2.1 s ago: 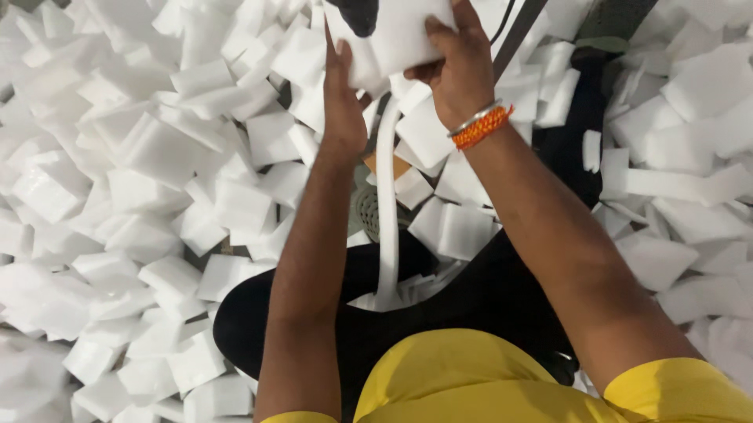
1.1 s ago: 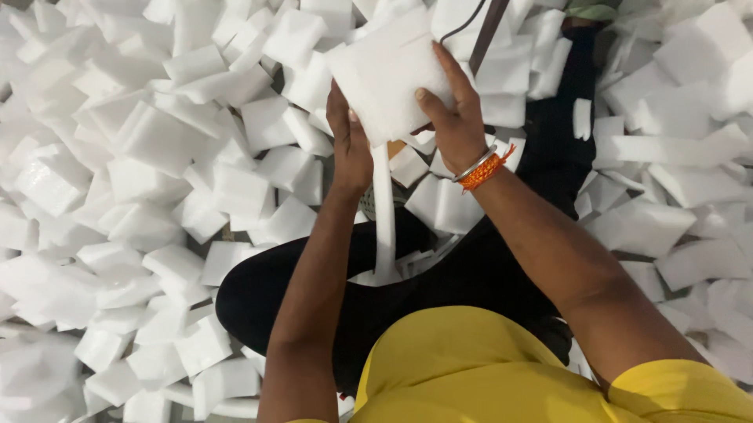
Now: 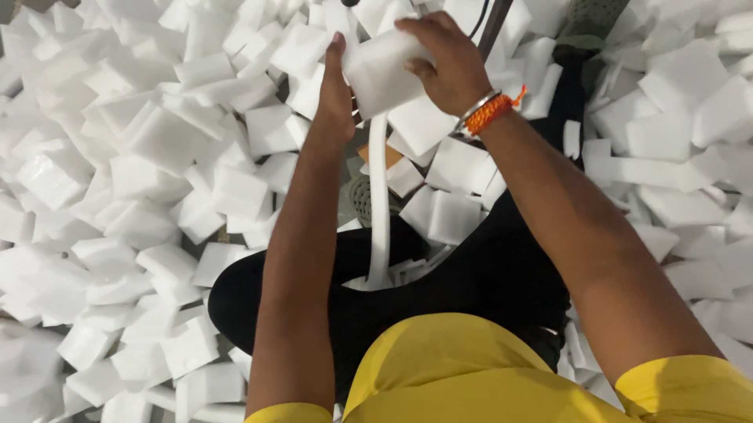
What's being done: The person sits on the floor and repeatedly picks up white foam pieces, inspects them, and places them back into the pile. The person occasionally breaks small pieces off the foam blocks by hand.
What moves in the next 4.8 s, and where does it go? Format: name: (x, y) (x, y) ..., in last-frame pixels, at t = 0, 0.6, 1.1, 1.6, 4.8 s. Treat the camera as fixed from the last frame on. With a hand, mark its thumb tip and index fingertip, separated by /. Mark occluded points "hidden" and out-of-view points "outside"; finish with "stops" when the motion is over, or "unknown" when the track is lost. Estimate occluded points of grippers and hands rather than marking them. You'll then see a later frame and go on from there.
white foam corner block: (386, 71) (368, 62) (309, 206) hidden hidden
left hand: (336, 38)/(352, 47) (342, 89)/(342, 74) (271, 207)/(250, 201) (122, 298)/(105, 302) (416, 217)/(408, 201)
right hand: (407, 64)/(401, 23) (407, 107)/(401, 110) (443, 195)/(438, 178) (475, 203)/(477, 195) (608, 250)/(621, 257)

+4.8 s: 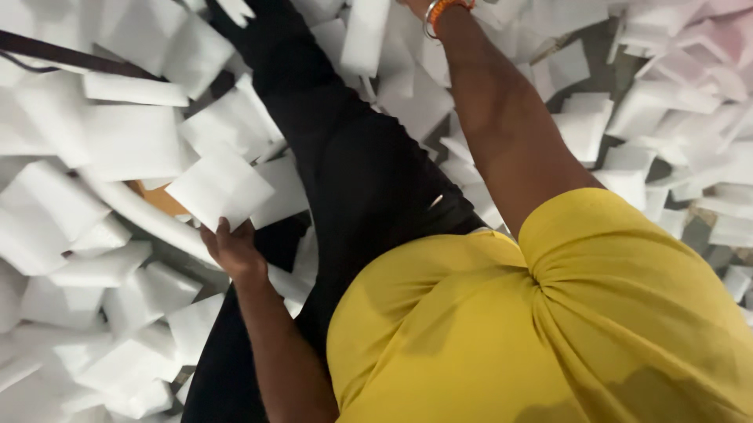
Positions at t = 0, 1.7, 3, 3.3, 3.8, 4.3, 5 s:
square white foam slab: (220, 189) (227, 198) (226, 180) (227, 189) (229, 193) (213, 215) (200, 260)
L-shaped white foam piece: hidden hidden hidden (372, 139) (385, 114) (230, 180) (214, 247)
left hand: (222, 221)/(205, 209) (234, 230)/(217, 220) (231, 216)/(211, 209) (229, 227)/(206, 219) (232, 234)/(206, 226) (235, 259)/(198, 251) (206, 309)/(173, 254)

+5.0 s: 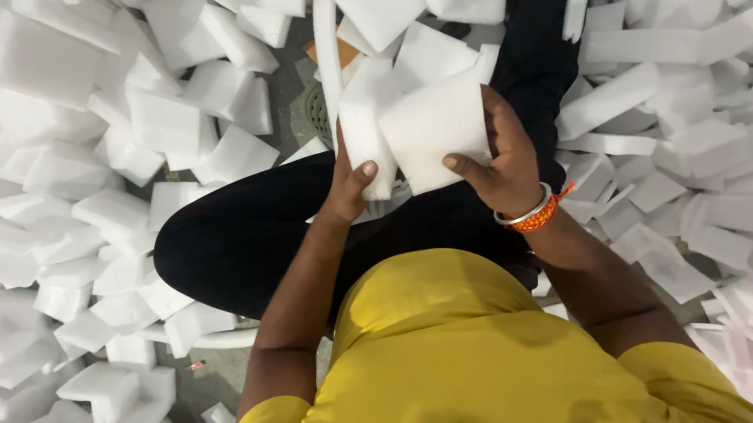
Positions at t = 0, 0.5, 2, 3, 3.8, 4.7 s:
square white foam slab: (367, 127) (369, 131) (344, 157) (403, 117) (403, 117) (450, 118)
L-shaped white foam piece: (435, 132) (473, 119) (406, 158) outside (330, 45) (549, 71)
left hand: (376, 166)/(356, 101) (376, 142)/(361, 116) (328, 130)/(388, 115) outside (260, 83)/(312, 46) (455, 142)/(415, 89)
right hand: (444, 161)/(474, 86) (472, 168)/(486, 179) (447, 176)/(449, 169) outside (407, 65)/outside (568, 91)/(588, 52)

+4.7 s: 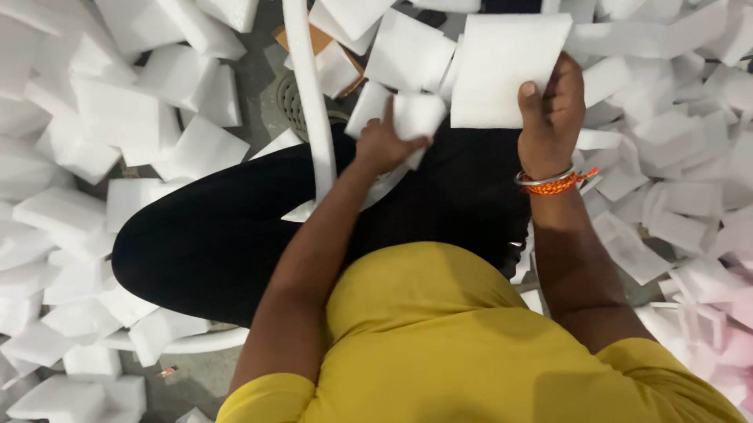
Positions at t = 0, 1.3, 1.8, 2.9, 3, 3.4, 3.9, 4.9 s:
square white foam slab: (418, 120) outside outside outside outside outside outside outside
L-shaped white foam piece: (506, 71) outside outside outside outside outside outside outside
left hand: (424, 143)/(385, 94) outside outside (284, 84)/outside (289, 69)/outside (272, 12)/outside outside outside
right hand: (523, 88)/(540, 54) outside outside outside outside outside outside outside

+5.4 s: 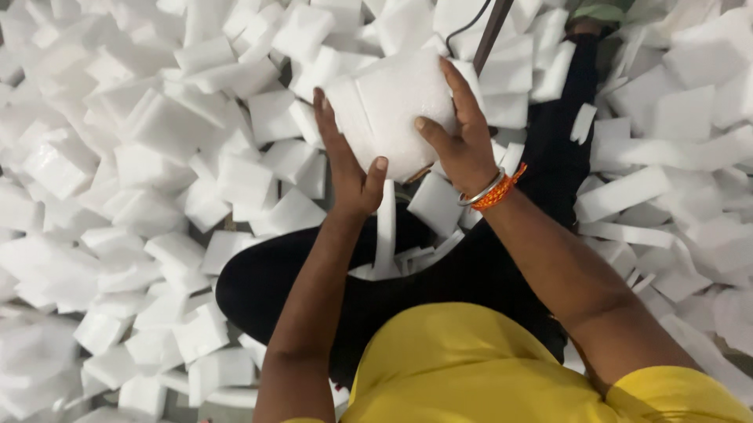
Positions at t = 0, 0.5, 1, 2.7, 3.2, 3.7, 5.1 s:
square white foam slab: (347, 123) (362, 154) (357, 170) (299, 211) hidden hidden hidden
L-shaped white foam piece: (404, 112) (409, 134) (410, 152) (334, 211) hidden hidden hidden
square white foam slab: (435, 204) (435, 204) (435, 204) (435, 204) (435, 204) (455, 222) (455, 237)
left hand: (384, 154)/(326, 103) (409, 196)/(343, 120) (370, 178)/(363, 148) (283, 254)/(270, 237) (207, 254)/(190, 236) (434, 238)/(414, 196) (413, 227)/(407, 205)
right hand: (421, 125)/(444, 60) (425, 149)/(443, 87) (473, 138)/(475, 97) (414, 208)/(414, 172) (457, 217)/(456, 209) (550, 273)/(551, 264) (682, 420)/outside

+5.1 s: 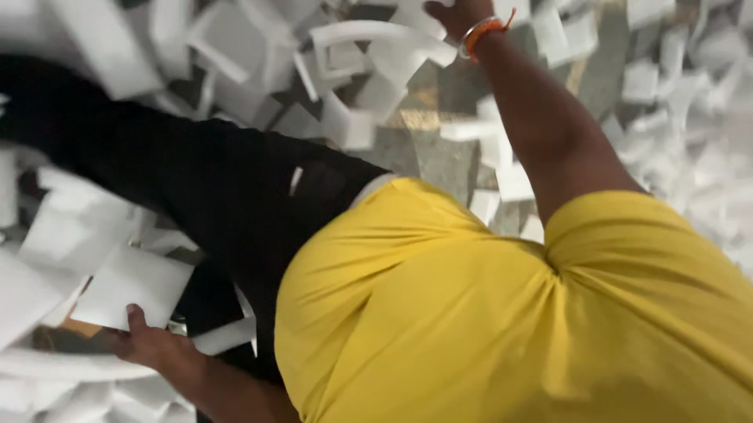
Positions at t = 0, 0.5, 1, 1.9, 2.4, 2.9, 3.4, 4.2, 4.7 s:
square white foam slab: (133, 289) (24, 359) outside outside outside outside outside outside outside
L-shaped white foam piece: hidden (153, 43) (199, 150) outside outside outside outside outside outside
curved white foam strip: (382, 33) hidden hidden outside stops
left hand: (133, 306)/(102, 306) (109, 313)/(66, 320) (128, 345)/(99, 359) outside outside outside outside outside outside
right hand: (427, 6)/outside outside (237, 171)/(196, 118) outside/(4, 415) outside outside outside outside outside

